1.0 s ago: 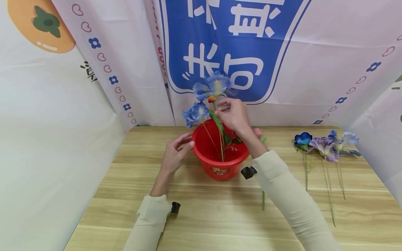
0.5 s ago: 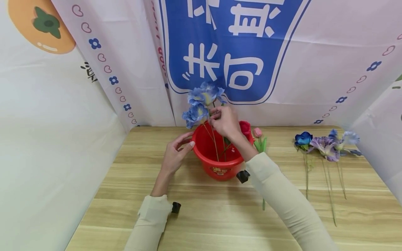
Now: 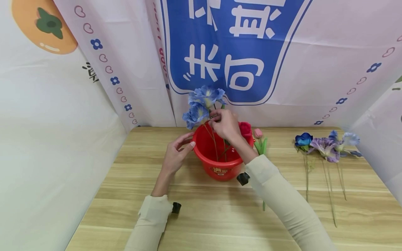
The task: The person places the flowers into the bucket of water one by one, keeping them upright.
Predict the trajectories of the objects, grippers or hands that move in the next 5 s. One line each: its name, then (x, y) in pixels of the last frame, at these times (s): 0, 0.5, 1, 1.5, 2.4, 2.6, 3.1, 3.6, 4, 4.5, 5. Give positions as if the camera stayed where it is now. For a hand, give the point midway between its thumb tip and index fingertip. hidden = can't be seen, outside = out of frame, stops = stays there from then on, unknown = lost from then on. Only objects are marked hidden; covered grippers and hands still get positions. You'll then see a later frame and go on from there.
right hand: (204, 119) (203, 121) (204, 124) (204, 124) (239, 115) (252, 119) (271, 132) (265, 146) (261, 152) (257, 156) (259, 153)

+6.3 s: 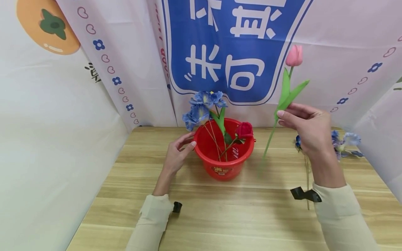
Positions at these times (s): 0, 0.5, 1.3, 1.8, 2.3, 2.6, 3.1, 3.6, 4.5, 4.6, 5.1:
pink tulip: (283, 103) (271, 91) (247, 101) (240, 103) (227, 121) stops
right hand: (275, 108) (263, 94) (241, 101) (234, 106) (232, 110) (237, 109) (252, 112) (273, 121) (305, 135) (308, 138) (309, 147)

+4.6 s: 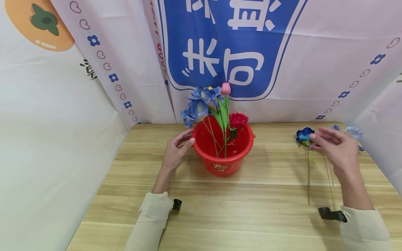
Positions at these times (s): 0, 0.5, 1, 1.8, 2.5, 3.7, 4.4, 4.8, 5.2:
blue rose: (305, 137) (305, 137) (305, 137) (307, 142) (306, 141) (306, 115) (294, 82) (281, 70) (271, 60)
right hand: (308, 133) (309, 142) (303, 151) (300, 159) (297, 159) (293, 137) (276, 110) (263, 100) (251, 91)

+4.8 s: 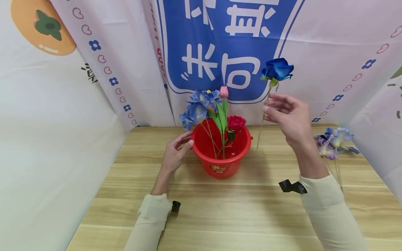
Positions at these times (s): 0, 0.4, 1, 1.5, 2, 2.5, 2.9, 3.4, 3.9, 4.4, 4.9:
blue rose: (276, 74) (267, 64) (245, 75) (235, 85) (231, 92) (230, 108) stops
right hand: (259, 103) (248, 94) (231, 101) (223, 109) (221, 113) (224, 116) (238, 115) (274, 120) (304, 130) (324, 138) (328, 147)

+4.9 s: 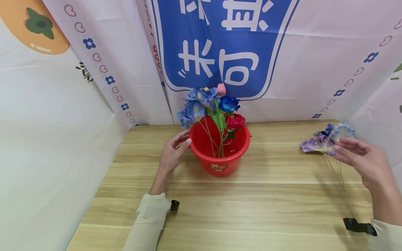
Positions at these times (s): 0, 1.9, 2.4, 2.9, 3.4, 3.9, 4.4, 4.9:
pale blue iris flower: (342, 133) (351, 122) (325, 110) (304, 105) (288, 95) (268, 85) (247, 78) (229, 79)
right hand: (329, 144) (337, 145) (314, 138) (296, 133) (280, 125) (259, 115) (244, 110) (231, 110)

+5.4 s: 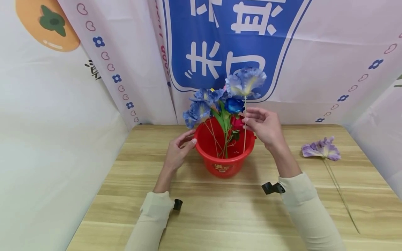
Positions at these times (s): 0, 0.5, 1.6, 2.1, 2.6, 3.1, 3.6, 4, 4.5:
pale blue iris flower: (246, 84) (233, 88) (227, 82) (220, 83) (217, 91) stops
right hand: (238, 115) (229, 119) (220, 112) (213, 110) (214, 117) (212, 118) (214, 118) (222, 120) (246, 124)

